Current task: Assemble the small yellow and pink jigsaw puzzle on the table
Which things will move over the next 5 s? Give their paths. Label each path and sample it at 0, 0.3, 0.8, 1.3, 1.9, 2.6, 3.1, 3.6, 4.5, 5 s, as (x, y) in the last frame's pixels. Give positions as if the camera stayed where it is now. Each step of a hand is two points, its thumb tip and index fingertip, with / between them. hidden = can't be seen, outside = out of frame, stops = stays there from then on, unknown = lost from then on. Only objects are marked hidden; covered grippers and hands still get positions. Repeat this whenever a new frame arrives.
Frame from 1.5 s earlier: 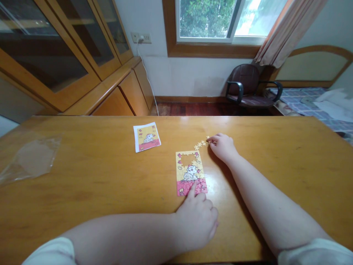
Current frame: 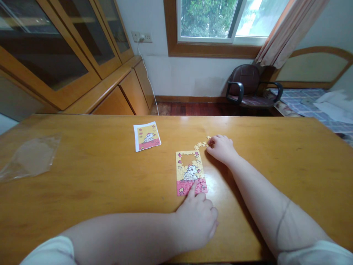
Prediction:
small yellow puzzle piece: (208, 146) (207, 147) (206, 148) (205, 151) (205, 154) (194, 159) (185, 164) stops
right hand: (210, 147)/(209, 146) (209, 149)/(209, 148) (208, 150)/(209, 149) (207, 152)/(206, 151) (207, 156)/(206, 155) (195, 159)/(193, 159) (189, 165)/(183, 164) (191, 172)/(189, 175) (190, 167)/(186, 168) (190, 166)/(187, 168)

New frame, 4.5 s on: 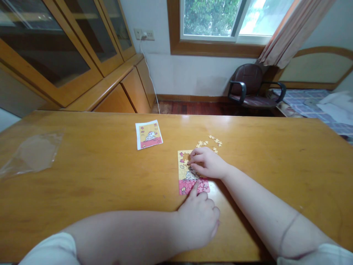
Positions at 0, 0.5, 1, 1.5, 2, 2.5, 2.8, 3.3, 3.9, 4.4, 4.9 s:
right hand: (192, 166)/(188, 167) (192, 165)/(188, 167) (191, 167)/(187, 167) (190, 167)/(185, 166) (218, 139)/(219, 139) (217, 143)/(217, 144) (216, 140)/(216, 139) (214, 139)/(213, 139) (214, 141)/(212, 143) stops

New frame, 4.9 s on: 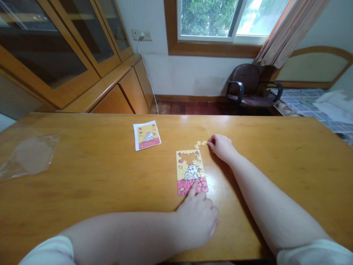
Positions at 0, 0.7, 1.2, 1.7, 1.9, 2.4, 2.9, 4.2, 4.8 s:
small yellow puzzle piece: (219, 145) (219, 145) (219, 145) (219, 145) (219, 145) (222, 150) (221, 153) (208, 169) (208, 169)
right hand: (210, 143)/(210, 143) (211, 146)/(209, 144) (221, 138)/(219, 139) (234, 130)/(233, 131) (230, 142)/(231, 144) (221, 150)/(222, 149) (226, 154)/(224, 153) (214, 170)/(212, 172) (213, 171)/(211, 173)

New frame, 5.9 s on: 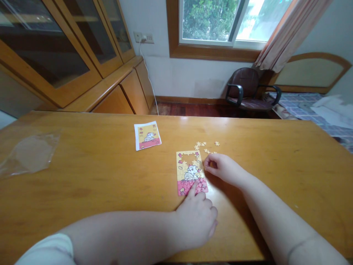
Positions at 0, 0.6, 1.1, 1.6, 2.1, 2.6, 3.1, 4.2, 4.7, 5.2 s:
small yellow puzzle piece: (204, 166) (200, 168) (199, 168) (199, 168) (196, 167) (195, 166) (193, 163) (189, 162) stops
left hand: (218, 224)/(210, 215) (218, 223)/(210, 215) (219, 219)/(212, 209) (219, 215)/(211, 186) stops
right hand: (208, 169)/(206, 169) (202, 169)/(201, 170) (201, 170)/(200, 173) (200, 169)/(198, 173) (198, 170)/(195, 169) (198, 173)/(194, 171) (196, 176)/(191, 169) (194, 179)/(187, 167) (194, 176)/(189, 166) (198, 166)/(194, 159)

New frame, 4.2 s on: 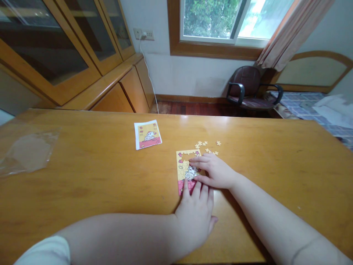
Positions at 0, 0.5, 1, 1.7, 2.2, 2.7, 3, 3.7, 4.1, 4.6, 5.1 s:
small yellow puzzle piece: (207, 150) (207, 150) (207, 151) (206, 151) (205, 151) (206, 155) (206, 157) (197, 167) (197, 167) (193, 166) (185, 163)
right hand: (195, 179)/(188, 167) (195, 176)/(190, 166) (200, 166)/(195, 159) (210, 151)/(206, 150) (208, 151)/(206, 152) (206, 156)/(207, 154) (207, 157)/(208, 156) (200, 165)/(197, 167) (199, 168)/(198, 168) (196, 167)/(192, 169) (188, 164)/(184, 166)

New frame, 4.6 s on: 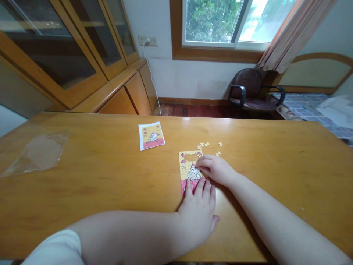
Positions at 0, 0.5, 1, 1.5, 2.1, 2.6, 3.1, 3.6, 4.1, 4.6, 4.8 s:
small yellow puzzle piece: (196, 166) (189, 163) (187, 161) stops
right hand: (199, 167)/(195, 169) (191, 164)/(187, 166) (189, 163)/(190, 167) (188, 165)/(191, 170) (188, 164)/(187, 167) (191, 160)/(191, 164) (189, 163)/(186, 164) (195, 156)/(193, 156) (220, 145)/(221, 145) (216, 148)/(217, 148) (214, 149)/(216, 147)

